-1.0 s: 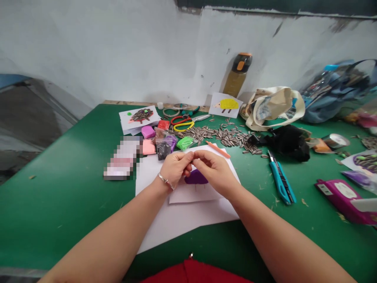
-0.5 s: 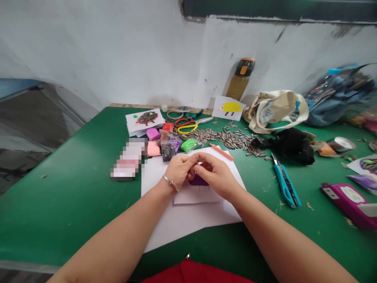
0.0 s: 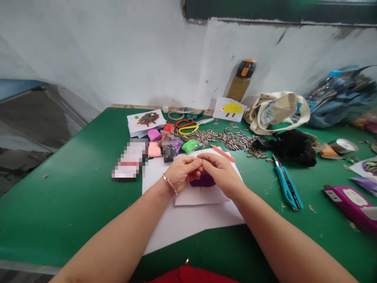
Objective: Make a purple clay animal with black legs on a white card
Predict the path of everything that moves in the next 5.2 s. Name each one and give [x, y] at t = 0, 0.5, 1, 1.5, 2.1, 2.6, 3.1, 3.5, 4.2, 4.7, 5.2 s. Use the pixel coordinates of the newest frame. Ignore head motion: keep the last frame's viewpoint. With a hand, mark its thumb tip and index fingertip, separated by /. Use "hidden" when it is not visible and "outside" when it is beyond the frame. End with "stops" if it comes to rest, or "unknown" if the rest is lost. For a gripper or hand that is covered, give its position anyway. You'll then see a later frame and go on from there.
left hand: [205, 161]/[202, 168] [204, 158]/[205, 167] [204, 156]/[203, 168] [200, 152]/[203, 165] [204, 157]/[205, 166] stops
right hand: [201, 161]/[195, 158] [205, 161]/[201, 167] [203, 162]/[201, 169] [206, 161]/[203, 164] [204, 159]/[211, 174] [204, 164]/[199, 162] [205, 160]/[212, 173] [204, 164]/[199, 167] [205, 161]/[208, 172] [205, 164]/[200, 164] [204, 164]/[202, 172]

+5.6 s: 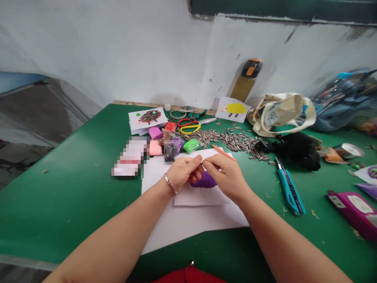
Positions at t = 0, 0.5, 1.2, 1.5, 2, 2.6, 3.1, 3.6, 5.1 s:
left hand: [205, 155]/[203, 172] [208, 160]/[203, 170] [207, 159]/[203, 169] [206, 158]/[203, 167] [206, 158]/[203, 168] [207, 161]/[203, 168] [206, 165]/[203, 169] [206, 165]/[201, 168] [207, 162]/[203, 164]
right hand: [205, 163]/[205, 173] [205, 165]/[202, 169] [206, 164]/[204, 172] [206, 164]/[202, 165] [206, 165]/[201, 166] [207, 166]/[203, 167] [207, 168]/[203, 170] [207, 165]/[210, 169] [209, 159]/[204, 160]

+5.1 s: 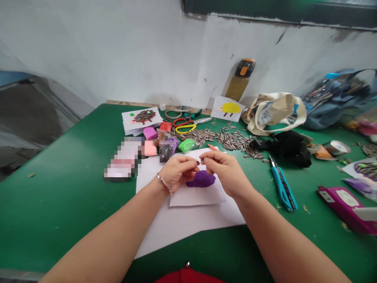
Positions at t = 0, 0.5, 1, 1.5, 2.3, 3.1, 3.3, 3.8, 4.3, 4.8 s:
right hand: [204, 159]/[199, 160] [203, 163]/[198, 163] [202, 166]/[198, 167] [202, 165]/[196, 165] [203, 160]/[202, 161] [200, 162]/[196, 164] [201, 162]/[196, 165] [200, 163]/[198, 165] [203, 157]/[204, 167] [206, 158]/[204, 153]

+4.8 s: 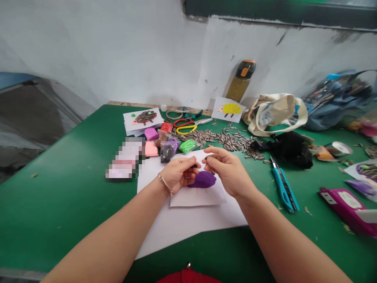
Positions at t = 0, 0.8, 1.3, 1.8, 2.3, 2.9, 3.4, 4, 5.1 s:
right hand: [207, 158]/[205, 154] [203, 158]/[202, 167] [203, 159]/[201, 161] [204, 157]/[205, 168] [202, 162]/[201, 161] [203, 159]/[202, 167] [204, 159]/[205, 168] [206, 156]/[207, 166] [203, 160]/[207, 170]

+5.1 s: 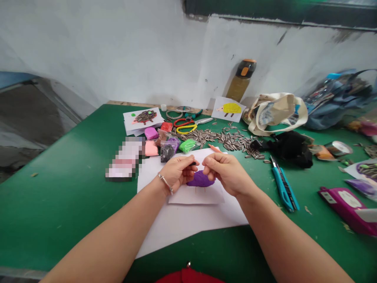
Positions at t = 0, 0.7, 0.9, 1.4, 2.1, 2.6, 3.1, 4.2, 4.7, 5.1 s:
small black clay piece: [194, 164] [194, 164] [194, 164] [194, 163] [194, 164] [198, 165] [204, 168] [203, 166] [202, 164] [201, 163]
left hand: [197, 156]/[197, 164] [197, 156]/[197, 163] [197, 155]/[198, 163] [196, 156]/[197, 163] [196, 157]/[197, 163] [202, 159]/[200, 166] [208, 169]/[205, 174] [206, 167]/[202, 171] [206, 166]/[203, 168] [203, 164]/[200, 168]
right hand: [203, 160]/[207, 169] [204, 160]/[200, 163] [204, 161]/[201, 159] [204, 158]/[208, 168] [204, 160]/[200, 163] [206, 157]/[206, 162] [204, 159]/[206, 167] [204, 164]/[203, 169] [204, 163]/[204, 167] [204, 164]/[200, 159]

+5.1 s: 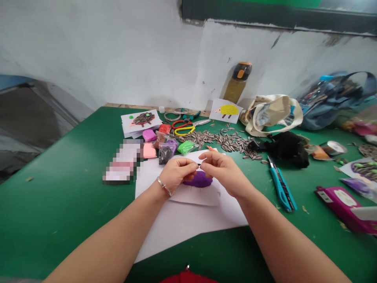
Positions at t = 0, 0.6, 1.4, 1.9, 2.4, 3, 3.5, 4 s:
right hand: [202, 166]/[199, 161] [202, 167]/[197, 170] [205, 158]/[206, 168] [205, 158]/[203, 163] [205, 158]/[204, 169] [204, 163]/[200, 164] [207, 190]/[206, 183] [206, 187]/[202, 186]

